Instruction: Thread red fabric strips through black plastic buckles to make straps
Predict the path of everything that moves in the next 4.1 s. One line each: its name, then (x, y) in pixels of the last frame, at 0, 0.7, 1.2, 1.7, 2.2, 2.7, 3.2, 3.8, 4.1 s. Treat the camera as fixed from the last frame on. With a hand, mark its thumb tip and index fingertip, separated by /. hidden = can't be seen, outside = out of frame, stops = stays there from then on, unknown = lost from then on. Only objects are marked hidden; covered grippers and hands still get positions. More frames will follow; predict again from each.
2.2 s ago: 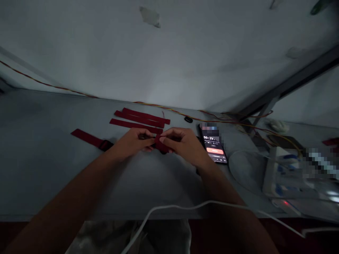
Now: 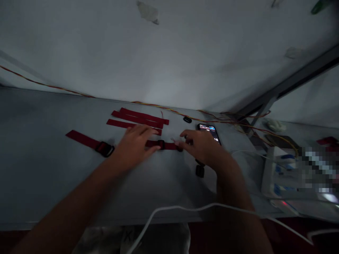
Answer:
red fabric strap with black buckles: (160, 145) (160, 139) (159, 140) (158, 139) (158, 144) (154, 142) (154, 144) (157, 140) (157, 135)
left hand: (156, 143)/(156, 133) (160, 137)/(162, 129) (159, 136)/(160, 128) (160, 140)/(161, 130) (158, 138)/(165, 137) (162, 146)/(163, 141) (161, 147)/(159, 144) (158, 146)/(156, 145) (155, 140)/(155, 142)
right hand: (176, 142)/(176, 139) (166, 139)/(165, 137) (163, 132)/(166, 141) (162, 131)/(165, 141) (166, 138)/(163, 139) (165, 139)/(164, 140) (163, 141)/(162, 142) (166, 133)/(165, 134) (164, 130)/(165, 129)

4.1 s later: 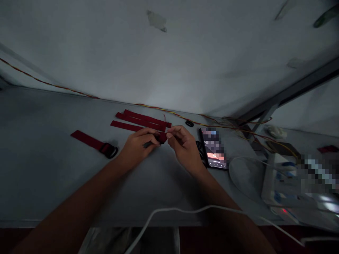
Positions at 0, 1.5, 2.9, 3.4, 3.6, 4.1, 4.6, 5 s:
red fabric strap with black buckles: (160, 139) (159, 140) (155, 144) (155, 141) (161, 138) (167, 139) (163, 138) (163, 135)
left hand: (158, 143)/(158, 145) (155, 140)/(164, 135) (163, 147)/(170, 141) (159, 143)/(165, 129) (156, 141)/(164, 131) (155, 140)/(162, 138) (154, 141)/(158, 135) (160, 140)/(160, 130)
right hand: (167, 134)/(168, 133) (164, 141)/(164, 140) (166, 139)/(164, 138) (161, 141)/(158, 131) (166, 140)/(162, 129) (163, 145)/(161, 134) (162, 146)/(161, 132) (164, 146)/(164, 128)

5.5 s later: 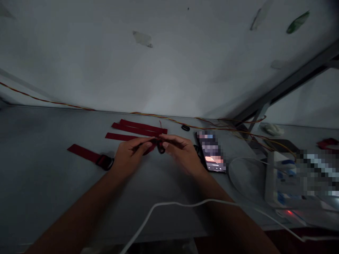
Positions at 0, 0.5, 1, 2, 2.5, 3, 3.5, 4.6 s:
red fabric strap with black buckles: (156, 144) (157, 146) (156, 162) (159, 150) (148, 154) (109, 153) (100, 155) (100, 155)
red fabric strip: (130, 138) (130, 138) (130, 138) (130, 138) (130, 138) (130, 138) (130, 138) (121, 141)
left hand: (151, 143)/(153, 139) (152, 145)/(158, 143) (154, 148)/(157, 150) (151, 153)/(156, 147) (128, 152)/(140, 151) (102, 186)/(109, 173) (112, 165)/(116, 151) (151, 146)/(153, 142)
right hand: (163, 144)/(161, 136) (159, 145)/(156, 141) (156, 147)/(154, 146) (157, 159)/(155, 143) (151, 161)/(151, 149) (123, 159)/(125, 147) (192, 161)/(187, 156) (188, 142)/(185, 138)

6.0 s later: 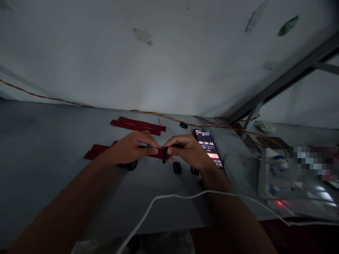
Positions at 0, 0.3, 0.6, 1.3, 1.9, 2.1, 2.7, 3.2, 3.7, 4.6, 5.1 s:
red fabric strip: (151, 152) (163, 150) (162, 148) (144, 142) (150, 142) (149, 142) (162, 135) (164, 138) (165, 147) (169, 143) (146, 140)
black plastic buckle: (165, 155) (160, 150) (160, 145) (169, 146) (165, 145) (164, 145) hidden hidden hidden hidden (162, 144)
black plastic buckle: (177, 168) (177, 168) (177, 168) (175, 169) (146, 132) (143, 125) (154, 130) (161, 137) (160, 141) (163, 141) (171, 145)
left hand: (161, 151)/(161, 156) (161, 151)/(160, 151) (161, 145)/(158, 144) (173, 177)/(175, 180) (156, 134)/(157, 128) (149, 127)/(146, 117) (153, 128)/(153, 127) (158, 136)/(158, 133) (163, 141)/(162, 138) (165, 143)/(161, 140) (132, 138)/(129, 131)
right hand: (165, 151)/(163, 149) (162, 145)/(161, 145) (164, 142)/(163, 142) (161, 145)/(158, 140) (151, 149)/(153, 136) (157, 146)/(155, 145) (169, 134)/(169, 142) (169, 136)/(168, 144) (165, 141)/(164, 139) (160, 147)/(162, 139) (160, 150)/(160, 142)

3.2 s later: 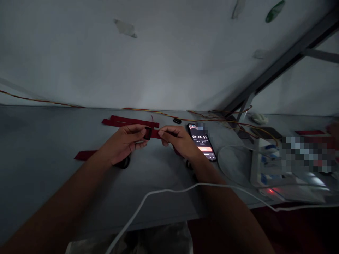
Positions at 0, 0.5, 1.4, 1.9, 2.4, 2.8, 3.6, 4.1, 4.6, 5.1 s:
red fabric strip: (155, 134) (156, 143) (161, 139) (139, 138) (157, 145) (148, 135) (152, 134) (151, 136) (156, 133) (159, 133)
black plastic buckle: hidden hidden hidden (155, 141) (152, 145) (156, 136) (153, 139) (150, 141) (156, 142) (153, 131)
black plastic buckle: (148, 133) (148, 137) (152, 137) (162, 141) (169, 142) hidden hidden hidden hidden (143, 135)
left hand: (148, 132)/(148, 129) (153, 137)/(153, 134) (156, 139)/(152, 136) (124, 136)/(120, 130) (153, 149)/(157, 140) (155, 138)/(157, 127) (157, 138)/(158, 129) (147, 134)/(153, 133) (155, 140)/(157, 140) (155, 136)/(153, 133)
right hand: (159, 132)/(159, 139) (154, 137)/(154, 135) (151, 144)/(153, 135) (152, 147)/(153, 139) (165, 146)/(166, 143) (161, 138)/(159, 131) (159, 133)/(162, 132) (156, 132)/(158, 131) (160, 127)/(160, 133) (162, 127)/(161, 124)

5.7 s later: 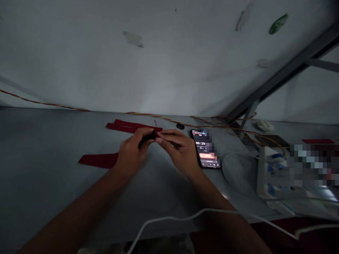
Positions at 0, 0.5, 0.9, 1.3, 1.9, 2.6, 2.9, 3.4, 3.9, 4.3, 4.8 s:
red fabric strip: (154, 135) (155, 138) (156, 137) (156, 139) (154, 141) (154, 140) (152, 145) (152, 141) (152, 144) (153, 145) (153, 139)
black plastic buckle: (153, 135) (157, 138) (156, 137) (156, 139) (154, 140) (154, 139) (151, 145) (151, 141) (151, 144) (151, 145) (151, 138)
left hand: (152, 138)/(152, 132) (154, 141)/(159, 133) (154, 140)/(158, 132) (156, 143)/(160, 133) (157, 142)/(159, 135) (158, 142)/(158, 135) (156, 147)/(158, 141) (157, 142)/(157, 137) (157, 146)/(158, 142) (156, 145)/(157, 144) (156, 140)/(155, 135)
right hand: (158, 140)/(156, 134) (159, 140)/(161, 138) (159, 143)/(156, 137) (159, 144)/(158, 141) (158, 144)/(157, 140) (160, 143)/(156, 141) (161, 149)/(155, 151) (159, 145)/(157, 147) (159, 148)/(159, 148) (157, 149)/(157, 150) (161, 142)/(158, 143)

